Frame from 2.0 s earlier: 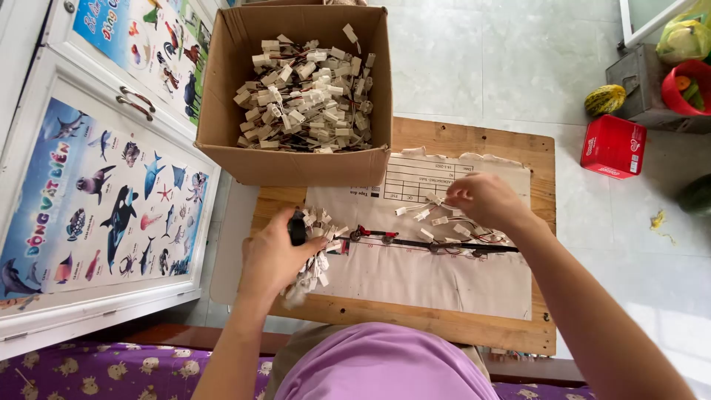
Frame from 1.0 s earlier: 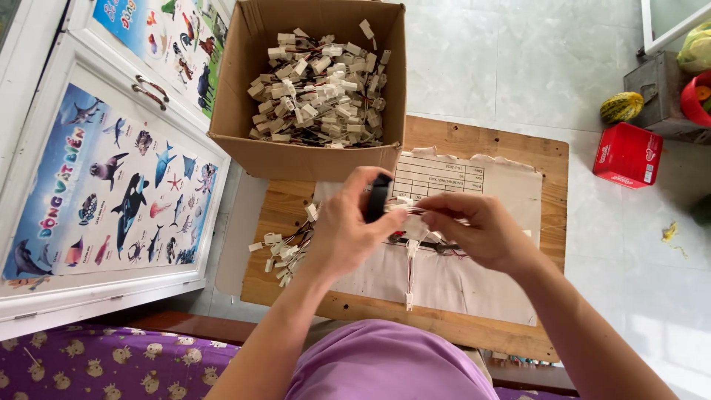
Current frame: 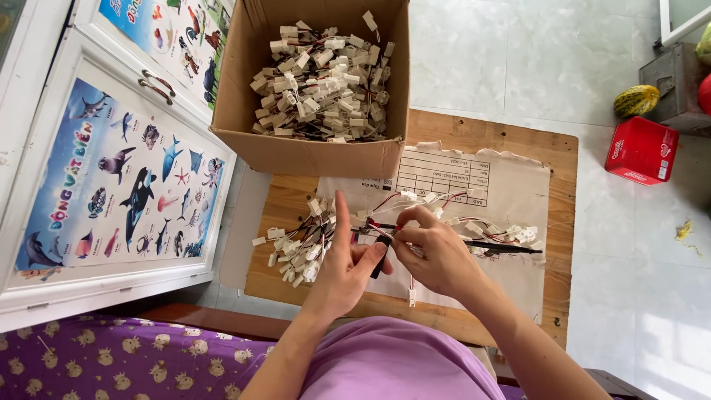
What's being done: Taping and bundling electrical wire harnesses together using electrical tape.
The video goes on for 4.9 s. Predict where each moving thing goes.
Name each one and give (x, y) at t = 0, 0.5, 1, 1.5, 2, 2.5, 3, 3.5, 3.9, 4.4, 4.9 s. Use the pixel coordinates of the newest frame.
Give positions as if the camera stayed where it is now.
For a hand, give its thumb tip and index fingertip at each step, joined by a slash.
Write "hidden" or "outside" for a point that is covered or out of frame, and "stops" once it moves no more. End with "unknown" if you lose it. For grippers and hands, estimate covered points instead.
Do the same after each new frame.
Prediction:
black electrical tape roll: (379, 256) (377, 237) (380, 239) (392, 267) (411, 266) (382, 250) (389, 258) (385, 313) (359, 227) (339, 223) (307, 203)
wire harness with white connectors: (378, 230) (385, 226) (366, 241) (386, 234) (415, 239) (394, 227) (384, 246) (379, 294) (390, 251) (370, 244) (329, 224)
wire harness with white connectors: (387, 201) (387, 201) (387, 201) (387, 201) (387, 201) (387, 201) (387, 201) (387, 201) (387, 201) (387, 201) (373, 206)
left hand: (382, 246)/(334, 194) (386, 229)/(345, 181) (315, 204)/(336, 185) (353, 241)/(333, 178) (421, 265)/(387, 165) (377, 278)/(381, 206) (398, 266)/(383, 230) (394, 276)/(404, 285) (381, 236)/(371, 214) (368, 227)/(350, 204) (329, 200)/(312, 193)
right hand: (396, 247)/(392, 245) (399, 245)/(394, 245) (400, 245)/(394, 236) (419, 240)/(411, 238) (416, 259)/(412, 266) (409, 244)/(394, 218) (408, 249)/(402, 237) (400, 272)/(399, 265) (392, 265)/(390, 259) (367, 254)/(357, 257) (386, 209)/(369, 199)

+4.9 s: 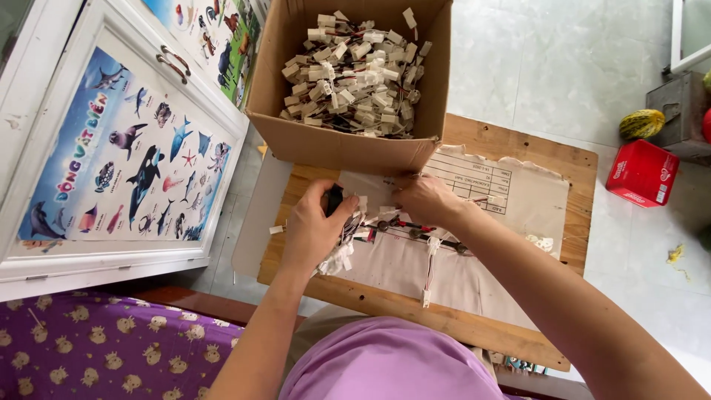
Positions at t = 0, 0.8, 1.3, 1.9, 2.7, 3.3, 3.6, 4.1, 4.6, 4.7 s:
black electrical tape roll: (332, 200) (358, 214) (406, 249) (401, 239) (452, 270) (454, 275) (424, 263) (408, 252) (396, 283) (389, 280)
wire harness with white connectors: (394, 208) (405, 228) (413, 228) (419, 230) (429, 240) (437, 237) (435, 250) (440, 235) (421, 297) (452, 294)
left hand: (356, 199)/(337, 190) (379, 215)/(368, 200) (410, 242)/(366, 188) (412, 230)/(374, 185) (447, 256)/(392, 168) (454, 298)/(399, 184) (433, 286)/(397, 191) (434, 248)/(440, 217) (411, 258)/(413, 271) (398, 257)/(405, 267)
right hand: (404, 212)/(387, 200) (419, 236)/(423, 233) (423, 245)/(420, 240) (423, 249)/(420, 241) (443, 254)/(437, 254) (467, 254)/(454, 255) (442, 262)/(431, 244) (446, 236)/(443, 222) (433, 284)/(430, 274) (461, 274)/(450, 263)

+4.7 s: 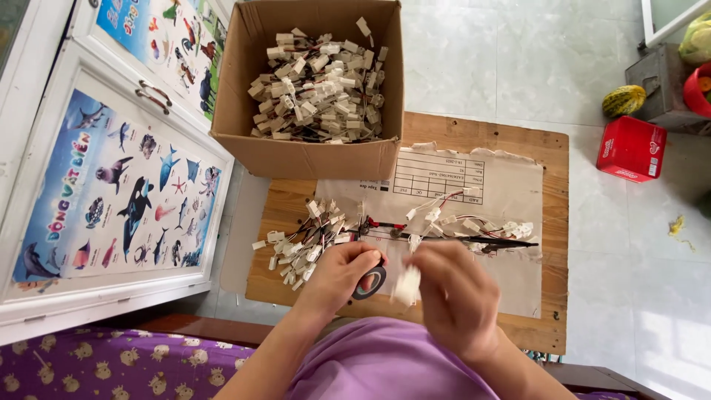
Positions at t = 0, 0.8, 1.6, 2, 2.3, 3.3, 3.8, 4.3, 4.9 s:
black electrical tape roll: (369, 279) (364, 213) (348, 241) (335, 208) (329, 206) (379, 233) (384, 226) (386, 247) (389, 241)
wire harness with white connectors: (409, 284) (397, 250) hidden hidden hidden hidden hidden hidden hidden
wire harness with white connectors: (414, 244) (414, 244) (389, 260) (360, 214) (376, 224) (389, 223) (381, 248) (382, 267) (378, 248)
left hand: (376, 256)/(384, 264) (396, 225)/(371, 192) (380, 260)/(355, 223) (358, 216)/(341, 194) (354, 211)/(335, 189) (388, 221)/(355, 182) (350, 183)/(333, 142) (319, 185)/(350, 160) (380, 257)/(328, 173)
right hand: (427, 265)/(414, 255) (387, 266)/(381, 257) (402, 270)/(397, 257) (374, 225)/(369, 213) (395, 229)/(398, 227) (400, 237)/(395, 232) (393, 264)/(393, 262) (398, 283)/(393, 287) (398, 257)/(402, 227)

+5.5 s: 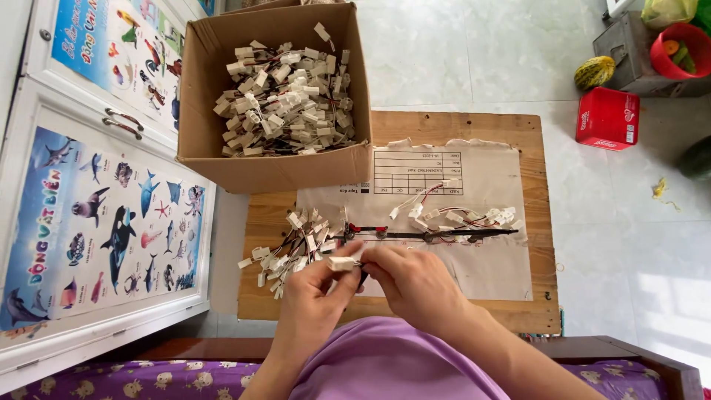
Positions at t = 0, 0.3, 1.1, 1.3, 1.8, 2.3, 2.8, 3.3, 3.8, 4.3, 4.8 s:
black electrical tape roll: (353, 276) (352, 299) (317, 233) (314, 230) (269, 221) (296, 210) (283, 224) (297, 222) (299, 230) (307, 226) (334, 268)
wire harness with white connectors: (358, 263) (349, 266) (353, 248) (352, 267) (302, 240) hidden hidden hidden hidden hidden hidden
wire harness with white connectors: (422, 200) (422, 200) (422, 200) (422, 200) (415, 201) (401, 139) (394, 146) (329, 224) (338, 232) (336, 229) (349, 233)
left hand: (356, 273)/(361, 249) (354, 270)/(364, 268) (339, 241)/(318, 220) (335, 237)/(315, 214) (289, 216)/(268, 211) (314, 208)/(299, 196) (304, 224)/(285, 214) (318, 223)/(301, 210) (320, 236)/(303, 217) (322, 225)/(309, 215) (334, 258)/(294, 204)
right hand: (370, 270)/(366, 260) (370, 277)/(362, 262) (361, 258)/(356, 257) (351, 258)/(330, 260) (440, 189)/(432, 187) (423, 141)/(430, 136) (403, 147)/(400, 150) (351, 230)/(343, 221) (357, 241)/(356, 233) (354, 238)/(355, 233) (367, 243)/(374, 239)

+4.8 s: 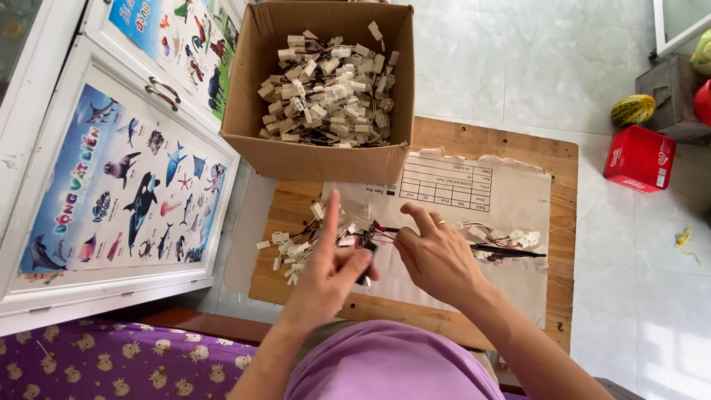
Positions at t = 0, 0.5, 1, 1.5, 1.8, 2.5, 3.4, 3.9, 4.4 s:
black electrical tape roll: (364, 262) (385, 255) (388, 248) (388, 244) (399, 239) (405, 253) (392, 263) (382, 308) (356, 226)
wire harness with white connectors: (383, 231) (386, 231) (391, 230) (383, 232) (378, 255) (380, 269) (393, 238) (368, 299) (392, 252)
left hand: (367, 253)/(334, 194) (386, 245)/(350, 196) (395, 232)/(356, 188) (333, 216)/(335, 193) (343, 183)/(357, 152) (312, 211)/(358, 164) (397, 268)/(402, 229) (383, 271)/(392, 270) (389, 236)/(364, 210)
right hand: (399, 244)/(405, 241) (403, 249)/(406, 247) (406, 252)/(404, 252) (405, 248)/(401, 240) (411, 271)/(410, 277) (418, 283)/(418, 296) (405, 259)/(402, 244) (396, 284)/(384, 270) (395, 269)/(389, 273)

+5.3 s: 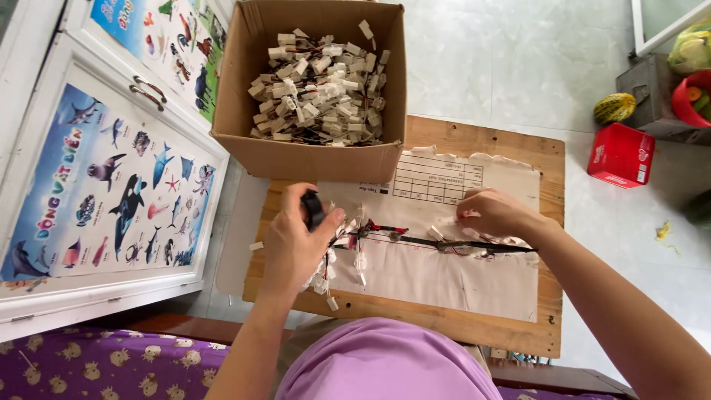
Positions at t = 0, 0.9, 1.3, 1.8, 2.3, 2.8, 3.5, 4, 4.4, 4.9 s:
black electrical tape roll: (312, 209) (368, 197) (359, 200) (333, 224) (383, 257) (384, 251) (382, 247) (384, 253) (388, 238) (399, 250)
wire harness with white connectors: (458, 222) (408, 202) (395, 206) (374, 234) (384, 234) (386, 233) (387, 235) (390, 236) (379, 256) (383, 271)
left hand: (341, 212)/(314, 192) (397, 198)/(375, 179) (386, 205)/(371, 184) (357, 229)/(338, 209) (387, 252)/(344, 199) (389, 252)/(350, 194) (390, 245)/(351, 189) (389, 233)/(349, 196) (357, 193)/(344, 158) (324, 200)/(355, 169)
right hand: (461, 223)/(460, 220) (449, 218)/(437, 202) (410, 212)/(395, 203) (390, 238)/(395, 238) (398, 248)/(398, 244) (399, 247)/(398, 242) (400, 248)/(396, 240) (399, 249)/(398, 241) (401, 274)/(397, 271) (409, 283)/(402, 283)

